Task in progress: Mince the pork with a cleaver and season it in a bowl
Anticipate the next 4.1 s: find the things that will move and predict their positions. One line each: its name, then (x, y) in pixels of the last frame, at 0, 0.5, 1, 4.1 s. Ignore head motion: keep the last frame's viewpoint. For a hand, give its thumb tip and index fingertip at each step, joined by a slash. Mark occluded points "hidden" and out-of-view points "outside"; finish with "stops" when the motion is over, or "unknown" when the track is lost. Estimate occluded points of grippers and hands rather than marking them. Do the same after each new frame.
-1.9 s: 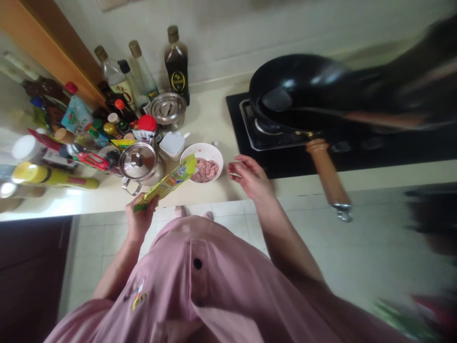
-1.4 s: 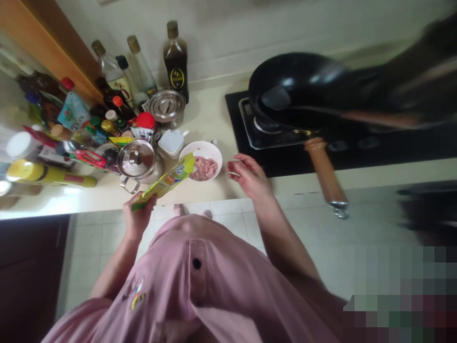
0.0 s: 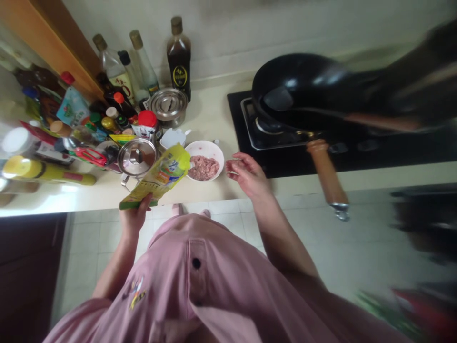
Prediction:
yellow-green spouted seasoning pouch: (160, 177) (176, 137) hidden hidden
left hand: (151, 194)/(145, 194) (175, 169)/(175, 166) (155, 199)/(158, 196) unknown
right hand: (231, 164)/(233, 157) (196, 139)/(203, 138) unknown

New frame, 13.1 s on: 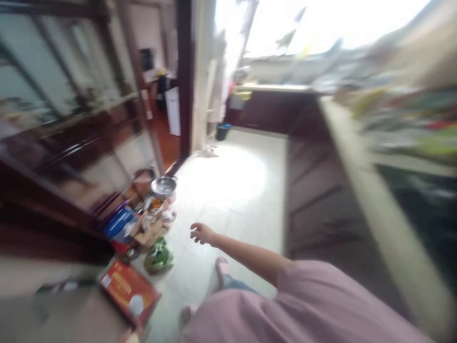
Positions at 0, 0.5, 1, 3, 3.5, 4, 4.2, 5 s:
white bowl of minced pork: hidden (407, 125) (407, 125) hidden hidden hidden (270, 71) (271, 65)
egg: hidden hidden (244, 149) hidden hidden (274, 63) (263, 70) (270, 68)
right hand: (190, 235)/(191, 230) (292, 189)/(291, 190) (326, 139)/(327, 142) unknown

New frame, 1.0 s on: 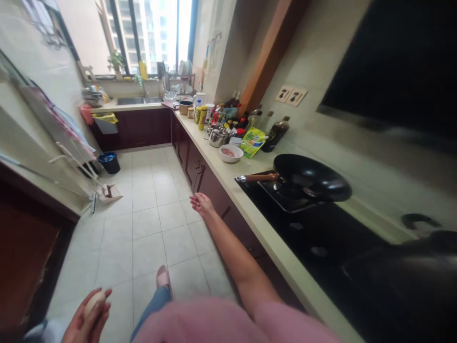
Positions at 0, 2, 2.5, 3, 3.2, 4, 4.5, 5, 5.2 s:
white bowl of minced pork: (231, 153) hidden hidden hidden (122, 103) (119, 96) stops
egg: (94, 306) hidden hidden (119, 95) (111, 103) (119, 100) (135, 100) (137, 108) (137, 109)

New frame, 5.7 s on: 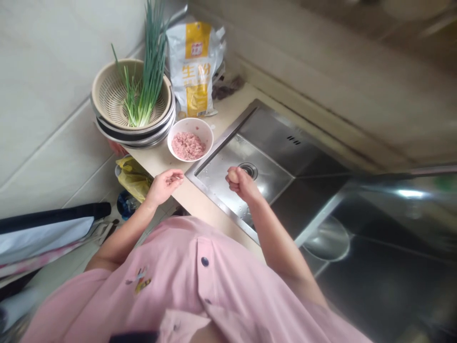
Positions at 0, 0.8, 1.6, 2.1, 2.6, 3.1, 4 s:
egg: (233, 176) (197, 133) (193, 135) (195, 136) (192, 136) (170, 156) (140, 182)
left hand: (182, 180)/(183, 173) (195, 140)/(198, 130) (191, 139)/(196, 132) (192, 140)/(195, 135) (187, 143)/(193, 135) (183, 127)/(190, 119) (145, 186)/(143, 177)
right hand: (234, 166)/(227, 173) (197, 141)/(193, 131) (196, 139)/(189, 136) (198, 140)/(191, 136) (199, 139)/(190, 134) (197, 122)/(184, 116) (193, 155)/(187, 146)

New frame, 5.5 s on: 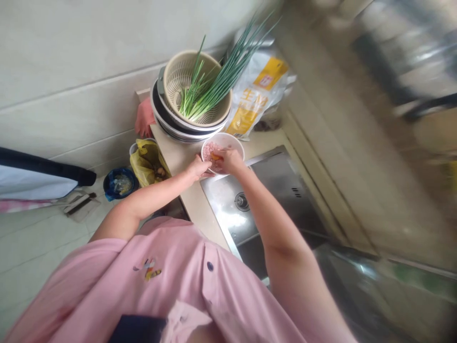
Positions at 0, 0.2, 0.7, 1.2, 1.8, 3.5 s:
white bowl of minced pork: (222, 153) (222, 154) (248, 180) (252, 191) (256, 204) (214, 186)
left hand: (220, 162)/(215, 154) (219, 162)/(218, 157) (242, 184)/(242, 177) unknown
right hand: (215, 162)/(214, 161) (214, 163)/(214, 158) (233, 186)/(231, 183) (241, 204)/(242, 202) (238, 204)/(238, 198) unknown

